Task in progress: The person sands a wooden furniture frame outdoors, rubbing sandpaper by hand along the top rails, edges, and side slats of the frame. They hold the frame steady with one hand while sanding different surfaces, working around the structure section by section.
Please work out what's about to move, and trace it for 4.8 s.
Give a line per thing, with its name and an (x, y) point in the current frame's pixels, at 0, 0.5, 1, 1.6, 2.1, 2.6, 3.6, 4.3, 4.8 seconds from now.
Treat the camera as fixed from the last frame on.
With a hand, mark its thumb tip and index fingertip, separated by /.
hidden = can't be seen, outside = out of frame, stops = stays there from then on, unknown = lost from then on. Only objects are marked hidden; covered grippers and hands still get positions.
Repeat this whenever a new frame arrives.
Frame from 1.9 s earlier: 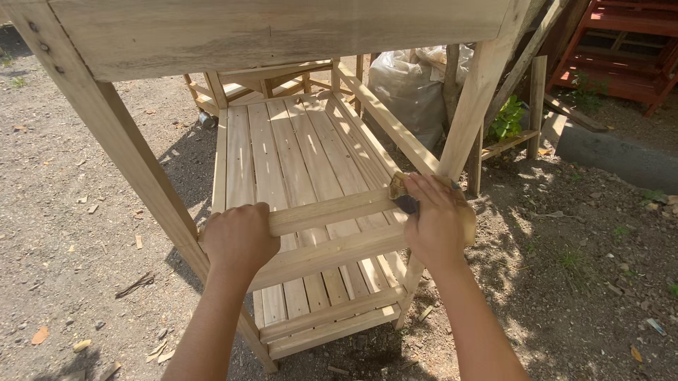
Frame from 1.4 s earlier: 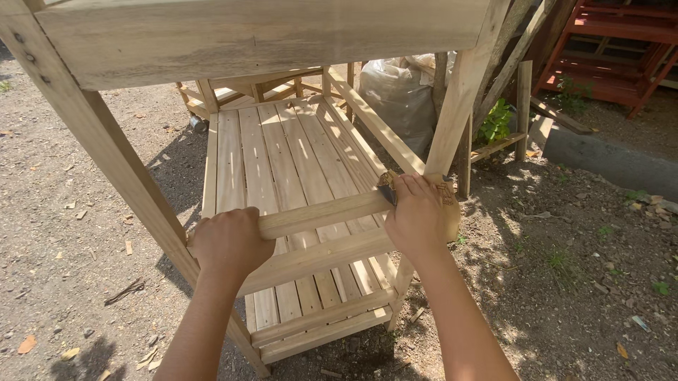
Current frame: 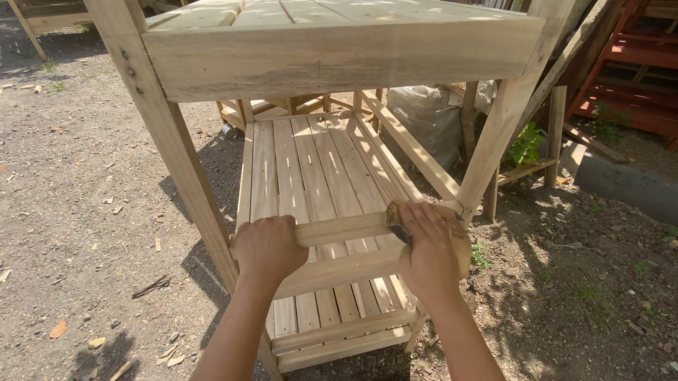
black sandpaper sheet with tan backing: (430, 224) (376, 228) (397, 221) (422, 219) (460, 220) (326, 235) (374, 222) (458, 214) (443, 211)
left hand: (290, 244)/(287, 244) (293, 245)/(288, 242) (293, 242)/(292, 241) (293, 242)/(290, 240) (292, 246)/(289, 248) (294, 244)/(288, 236) (290, 243)/(289, 243) (292, 244)/(292, 243) (270, 243)/(217, 228)
right hand: (413, 245)/(404, 207) (359, 253)/(363, 209) (382, 230)/(383, 209) (406, 221)/(403, 205) (440, 220)/(440, 205) (300, 243)/(306, 220) (358, 228)/(359, 207) (435, 209)/(437, 195) (421, 200)/(423, 188)

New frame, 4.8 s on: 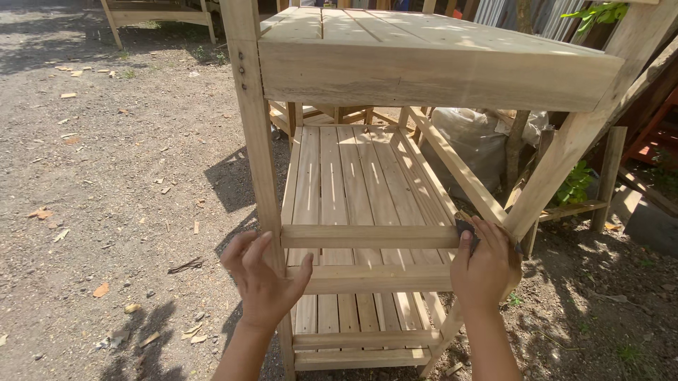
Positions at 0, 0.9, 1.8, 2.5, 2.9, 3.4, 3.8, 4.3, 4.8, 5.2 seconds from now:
black sandpaper sheet with tan backing: (485, 241) (311, 240) (481, 259) (425, 266) (463, 267) (408, 240) (422, 236) (483, 241) (423, 235) (425, 232)
left hand: (313, 243)/(270, 221) (266, 238)/(285, 221) (257, 249)/(285, 234) (253, 245)/(274, 243) (249, 233)/(251, 231) (364, 220)/(356, 220) (364, 225)/(357, 223) (353, 225)/(353, 227) (359, 229)/(359, 229) (360, 227)/(360, 225)
right hand: (464, 227)/(467, 215) (286, 254)/(290, 220) (430, 254)/(460, 228) (403, 271)/(408, 260) (431, 269)/(430, 250) (397, 246)/(410, 221) (396, 244)/(404, 217) (449, 249)/(475, 233) (424, 245)/(437, 221) (427, 243)/(431, 223)

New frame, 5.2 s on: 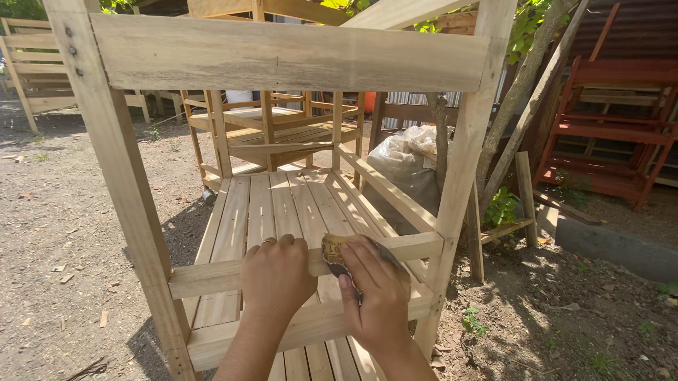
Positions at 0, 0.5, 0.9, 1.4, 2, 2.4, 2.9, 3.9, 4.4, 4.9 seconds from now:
black sandpaper sheet with tan backing: (360, 258) (411, 245) (383, 254) (345, 262) (395, 249) (364, 260) (395, 248) (425, 250) (402, 245) (411, 243)
right hand: (364, 270)/(365, 247) (387, 255)/(386, 234) (369, 273)/(368, 249) (333, 272)/(336, 243) (378, 264)/(384, 240) (359, 273)/(353, 249) (377, 255)/(378, 229) (409, 246)/(410, 228) (386, 256)/(389, 227) (376, 260)/(382, 229)

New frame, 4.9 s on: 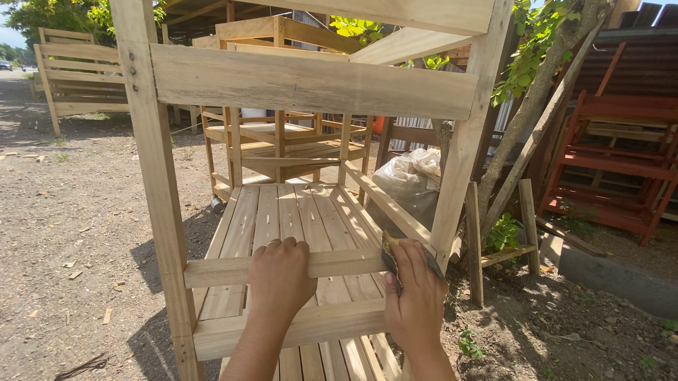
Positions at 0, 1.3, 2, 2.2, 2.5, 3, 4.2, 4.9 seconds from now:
black sandpaper sheet with tan backing: (411, 259) (419, 261) (390, 264) (372, 265) (423, 269) (457, 240) (444, 274) (431, 281)
left hand: (300, 269)/(299, 265) (298, 275)/(298, 274) (299, 269)/(297, 269) (297, 269)/(295, 270) (295, 266)/(293, 263) (397, 302)/(384, 286) (391, 303)/(372, 289) (386, 305)/(368, 298)
right hand: (377, 273)/(384, 244) (376, 263)/(382, 238) (362, 271)/(361, 247) (361, 271)/(364, 245) (409, 291)/(411, 265) (435, 242)/(467, 215) (414, 284)/(431, 261) (416, 297)/(427, 268)

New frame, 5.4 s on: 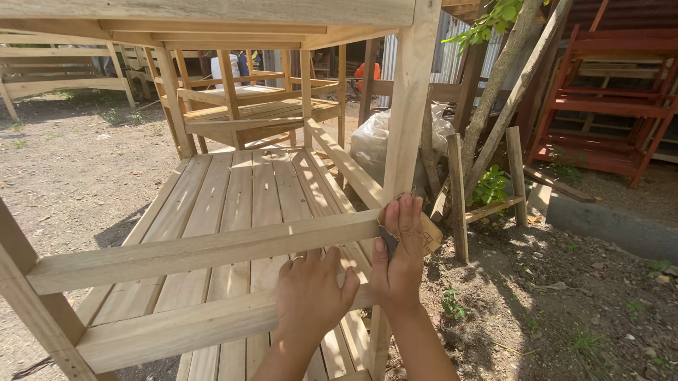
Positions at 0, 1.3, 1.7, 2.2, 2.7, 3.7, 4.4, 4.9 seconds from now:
black sandpaper sheet with tan backing: (409, 231) (224, 299) (306, 292) (382, 274) (213, 306) (204, 307) (206, 301) (209, 293)
left hand: (349, 271)/(331, 266) (127, 310)/(135, 303) (100, 302)/(135, 278) (113, 293)/(137, 283) (90, 298)/(156, 276) (144, 299)/(151, 291) (140, 296)/(142, 303) (117, 290)/(140, 305)
right hand: (385, 249)/(395, 217) (188, 313)/(193, 286) (276, 281)/(282, 264) (354, 261)/(353, 252) (170, 304)/(170, 284) (160, 304)/(165, 284) (164, 302)/(168, 280) (169, 297)/(177, 278)

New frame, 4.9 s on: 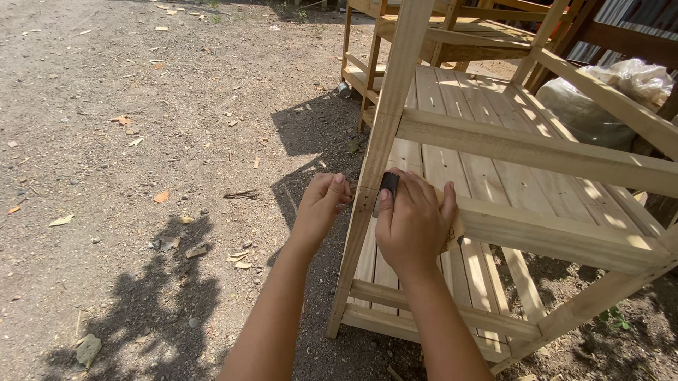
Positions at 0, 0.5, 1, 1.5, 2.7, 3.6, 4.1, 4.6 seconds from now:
black sandpaper sheet with tan backing: (420, 205) (352, 236) (357, 200) (342, 178) (338, 177) (352, 194) (354, 173) (346, 225)
left hand: (343, 169)/(352, 190) (343, 203)/(353, 201) (377, 207)/(358, 173) (344, 200)/(355, 194) (341, 193)/(348, 214) (359, 191)/(366, 202) (354, 193)/(360, 214) (348, 226)/(351, 222)
right hand: (387, 194)/(390, 179) (374, 212)/(361, 217) (379, 220)/(401, 183) (379, 230)/(391, 183) (381, 230)/(391, 184) (398, 227)/(388, 185) (399, 227)/(388, 182) (439, 242)/(437, 199)

